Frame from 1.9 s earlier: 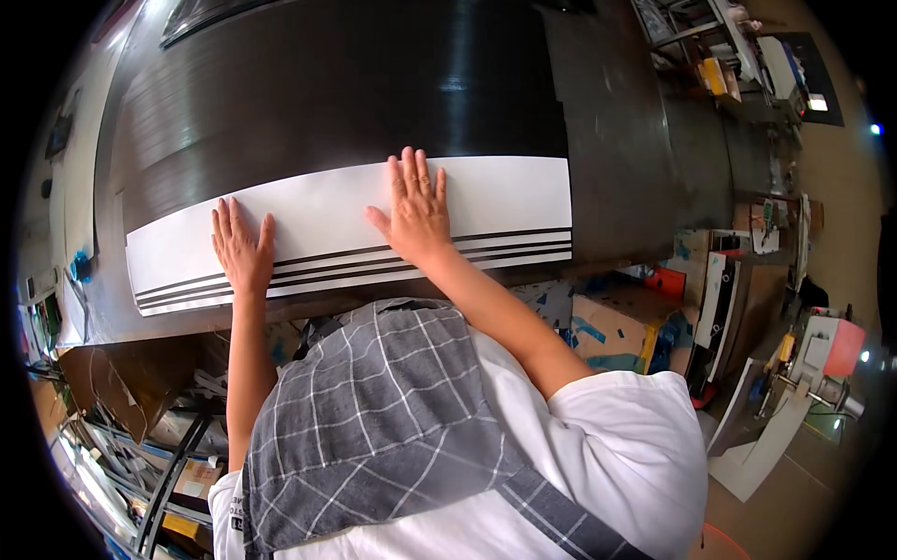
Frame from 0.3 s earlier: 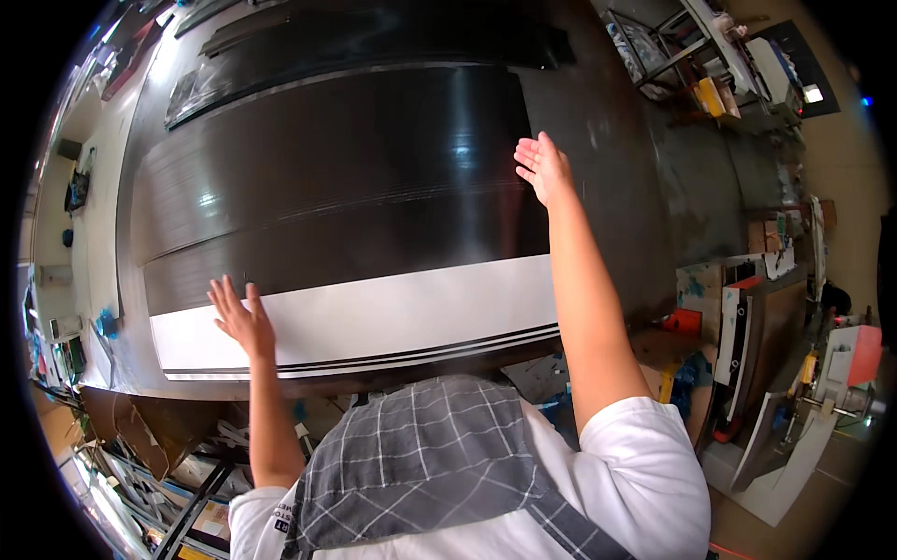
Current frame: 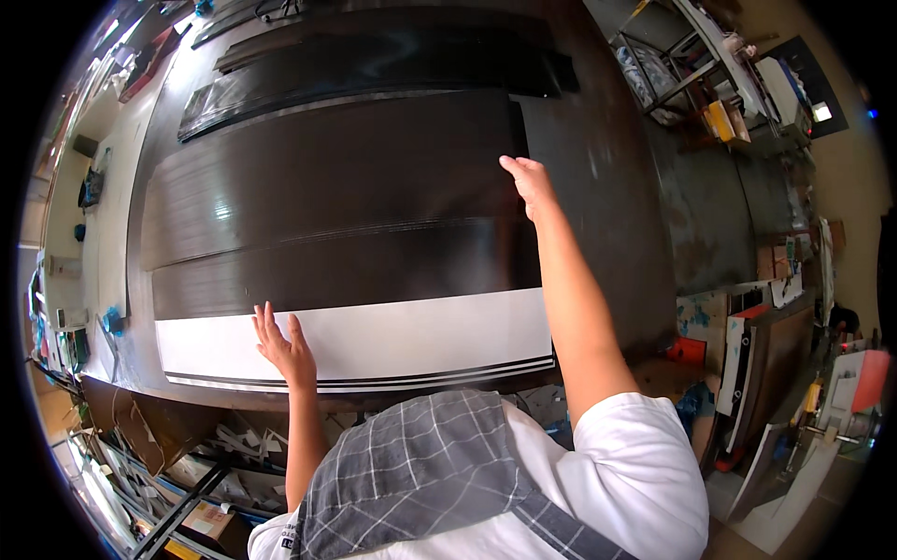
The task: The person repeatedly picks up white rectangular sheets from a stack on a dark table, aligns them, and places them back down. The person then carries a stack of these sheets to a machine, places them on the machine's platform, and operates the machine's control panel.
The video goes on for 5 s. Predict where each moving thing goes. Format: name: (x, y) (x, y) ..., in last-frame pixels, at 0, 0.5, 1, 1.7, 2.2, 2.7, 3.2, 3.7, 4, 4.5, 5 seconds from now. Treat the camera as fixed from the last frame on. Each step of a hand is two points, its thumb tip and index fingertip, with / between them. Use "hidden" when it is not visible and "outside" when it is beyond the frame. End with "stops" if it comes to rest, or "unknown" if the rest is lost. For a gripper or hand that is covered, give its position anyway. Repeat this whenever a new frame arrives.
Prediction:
wide glossy black sheet: (343, 165) (355, 146) (349, 259) (298, 260) stops
long strip, white on one side and black on the other: (364, 67) (364, 67) (364, 67) (377, 72) (393, 123) (391, 221) (324, 243) (297, 296) (284, 310) (279, 318) (278, 324)
left hand: (291, 316)/(268, 303) (225, 278)/(257, 257) (240, 343)/(232, 347) (305, 336)/(261, 322) (293, 211)/(326, 197) (315, 215)/(327, 206) (245, 292)/(240, 277) (260, 355)/(229, 343) (258, 358)/(221, 348) (252, 363)/(219, 354) (249, 367)/(217, 358)
right hand: (503, 161)/(502, 163) (572, 144)/(567, 153) (529, 282)/(546, 296) (551, 95)/(557, 99) (473, 229)/(465, 213) (600, 300)/(601, 296) (410, 252)/(415, 229) (389, 288)/(390, 286) (358, 301)/(357, 297) stops

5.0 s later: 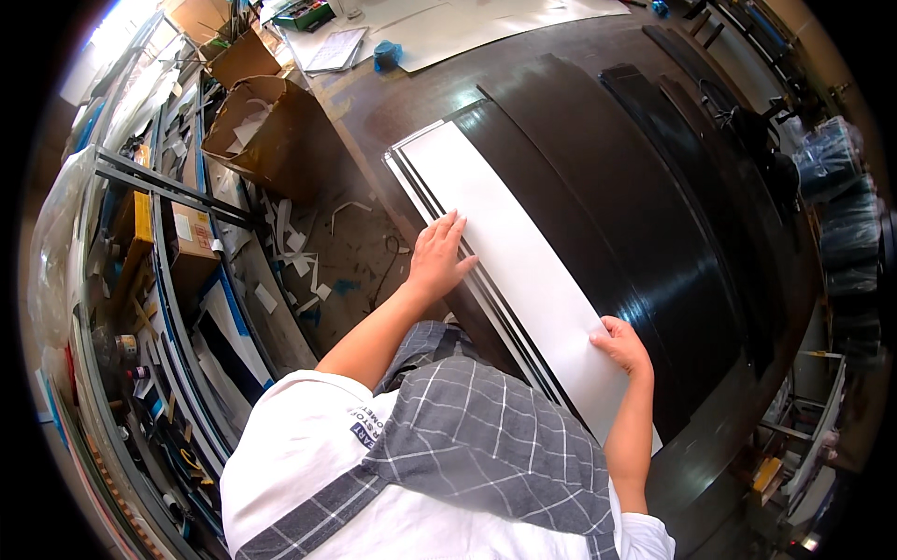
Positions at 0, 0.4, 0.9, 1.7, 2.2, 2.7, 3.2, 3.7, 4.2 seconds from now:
long strip, white on one side and black on the other: (524, 270) (524, 272) (523, 272) (518, 274) (515, 275) (507, 274) (507, 283) (505, 301) (505, 301)
left hand: (472, 258)/(462, 217) (465, 252)/(459, 215) (463, 249)/(458, 216) (462, 249)/(458, 217) (458, 246)/(455, 214) (458, 246)/(454, 213) (453, 241)/(451, 210) (535, 294)/(539, 249) (466, 171)/(433, 136)
right hand: (591, 339)/(590, 336) (591, 338)/(589, 335) (591, 338)/(589, 335) (589, 340)/(588, 335) (616, 387)/(622, 391) (615, 387)/(621, 390) (611, 385)/(622, 386) (573, 382)/(613, 370) (636, 438)/(663, 437)

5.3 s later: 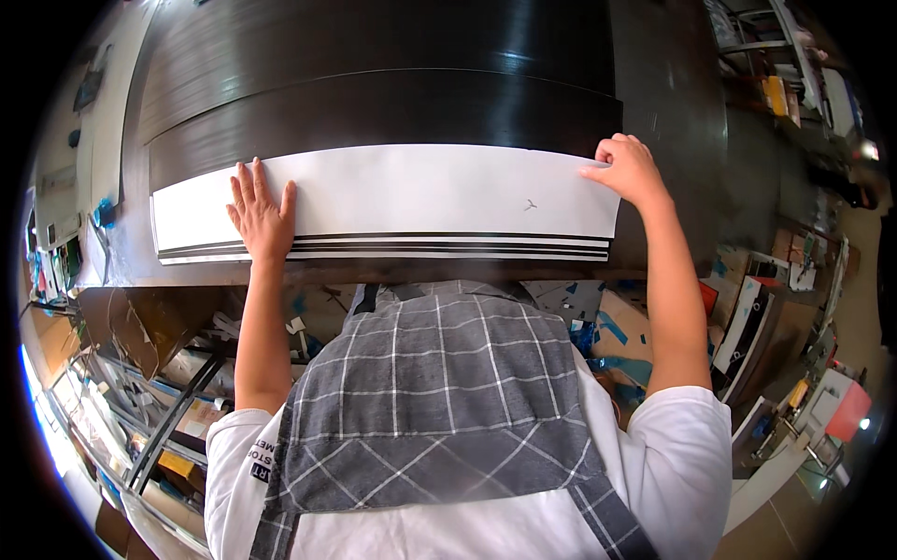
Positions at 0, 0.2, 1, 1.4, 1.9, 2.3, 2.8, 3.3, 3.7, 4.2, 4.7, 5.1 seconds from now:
wide glossy black sheet: (385, 31) (385, 31) (385, 31) (385, 31) (385, 31) (385, 31) (385, 31) (385, 31) (386, 34) (415, 30) (387, 124) (377, 170)
right hand: (592, 173)/(612, 168) (620, 176)/(625, 174) (607, 184)/(610, 185) (604, 183)/(612, 186) (479, 217)/(511, 160) (595, 192)/(633, 174) (637, 54)/(605, 53) (610, 33)/(590, 42) (597, 32)/(592, 38) (683, 29)/(696, 55) (603, 165)/(610, 185) (616, 27)/(625, 40)

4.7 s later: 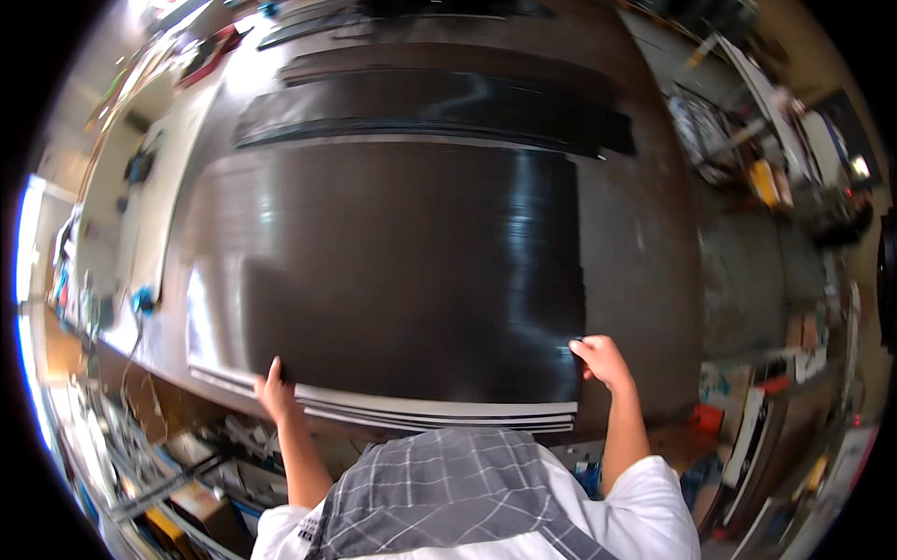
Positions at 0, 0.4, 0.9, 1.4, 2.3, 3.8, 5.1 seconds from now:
wide glossy black sheet: (392, 294) (381, 270) stops
long strip, white on one side and black on the other: (421, 106) (421, 106) (437, 98) (397, 256) (353, 301) (319, 323) (331, 337)
left hand: (274, 357)/(271, 363) (327, 374)/(287, 353) (342, 359)/(311, 335) (322, 248)/(373, 230) (261, 335)/(261, 327) (271, 374)/(243, 360) (245, 369)/(229, 357)
right hand: (571, 343)/(579, 359) (587, 198)/(597, 208) (585, 131)/(588, 131) (562, 369)/(557, 350) (440, 319)/(443, 310) (349, 333)/(350, 330) (347, 334)/(351, 329)

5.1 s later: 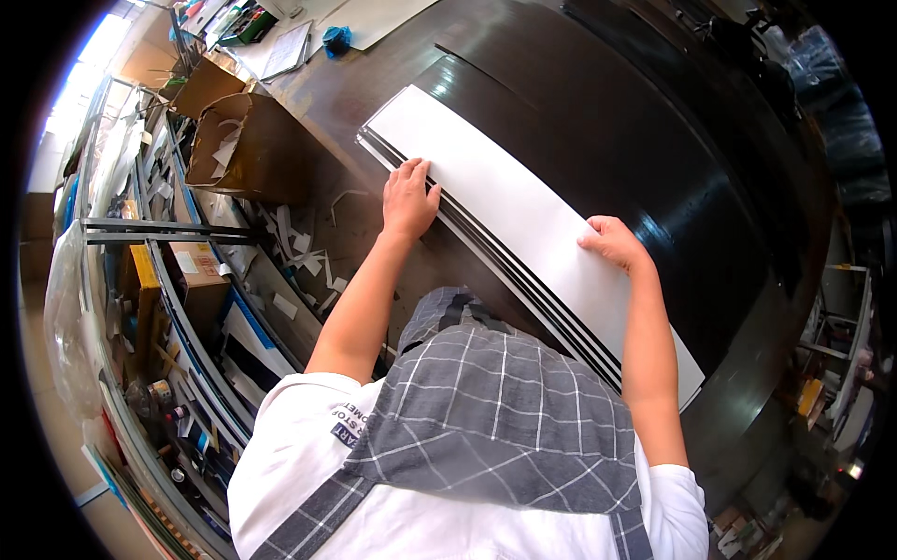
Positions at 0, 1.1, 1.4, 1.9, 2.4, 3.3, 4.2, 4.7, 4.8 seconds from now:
long strip, white on one side and black on the other: (526, 224) (555, 264) (555, 264) (552, 266) (552, 270) (535, 275) stops
left hand: (434, 186)/(424, 160) (433, 181)/(427, 158) (530, 225)/(528, 182) (529, 227)/(526, 181) (525, 224)/(524, 180) (550, 253)/(567, 212) unknown
right hand: (579, 240)/(578, 239) (624, 306)/(653, 293) (592, 271)/(632, 259) (667, 346)/(683, 347) (678, 371)/(687, 377) (570, 302)/(609, 281) (660, 378)/(690, 387) (755, 308)/(741, 298) (762, 289)/(745, 278)

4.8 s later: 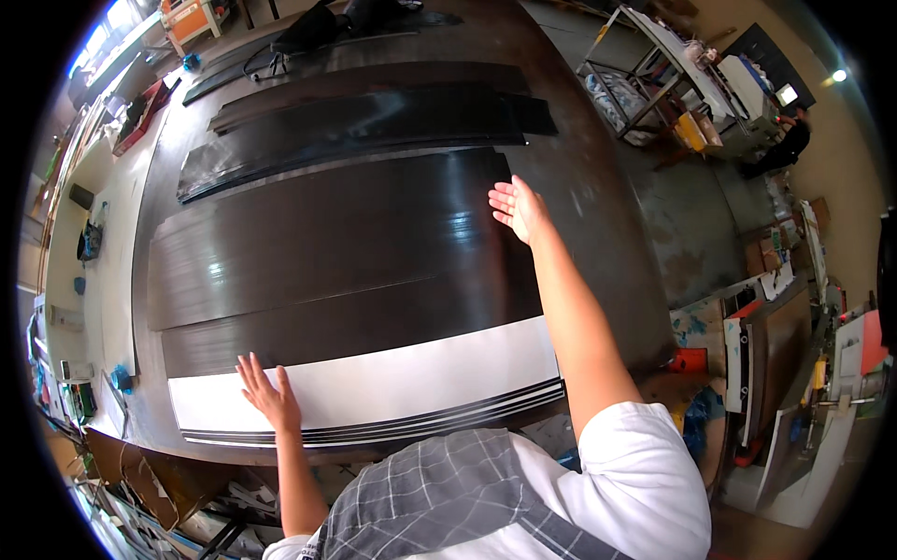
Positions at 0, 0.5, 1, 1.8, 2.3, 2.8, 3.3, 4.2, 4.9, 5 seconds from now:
wide glossy black sheet: (336, 227) (338, 233) (344, 239) (367, 360) stops
long strip, white on one side and black on the other: (348, 126) (348, 126) (348, 126) (348, 126) (348, 126) (352, 124) (339, 122) (402, 261) (334, 283) (320, 310)
left hand: (280, 367)/(251, 354) (298, 383)/(272, 369) (231, 338)/(263, 308) (324, 403)/(285, 386) (327, 401)/(288, 382) (328, 401)/(289, 381) (330, 389)/(294, 372) (357, 271)/(350, 266) (288, 337)/(285, 324) (268, 366)/(267, 355)
right hand: (514, 175)/(496, 185) (481, 183)/(490, 178) (597, 188)/(589, 183) (514, 207)/(525, 211) (485, 115)/(508, 99) (484, 111)/(505, 98) (491, 116)/(484, 108) (627, 353)/(632, 311) (419, 299)/(416, 283) (395, 317)/(395, 310)

